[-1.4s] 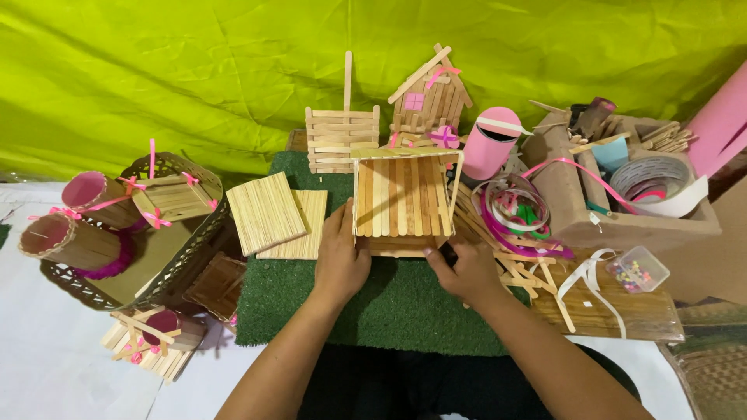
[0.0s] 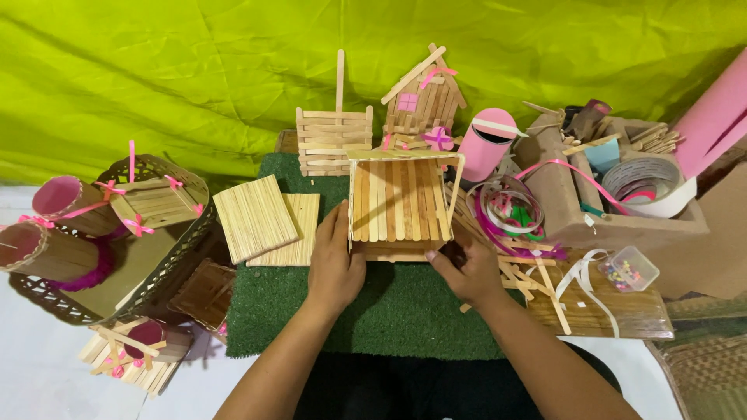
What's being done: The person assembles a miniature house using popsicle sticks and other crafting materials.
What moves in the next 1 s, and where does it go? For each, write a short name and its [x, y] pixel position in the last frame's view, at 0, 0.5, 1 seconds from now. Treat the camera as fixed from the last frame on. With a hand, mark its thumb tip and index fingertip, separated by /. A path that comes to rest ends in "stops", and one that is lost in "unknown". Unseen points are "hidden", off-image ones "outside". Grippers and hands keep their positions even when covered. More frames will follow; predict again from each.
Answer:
popsicle stick house with open frame: [400, 205] [401, 209] [386, 211]
right hand: [433, 256]/[441, 254] [447, 257]/[449, 267] [451, 262]/[450, 257]

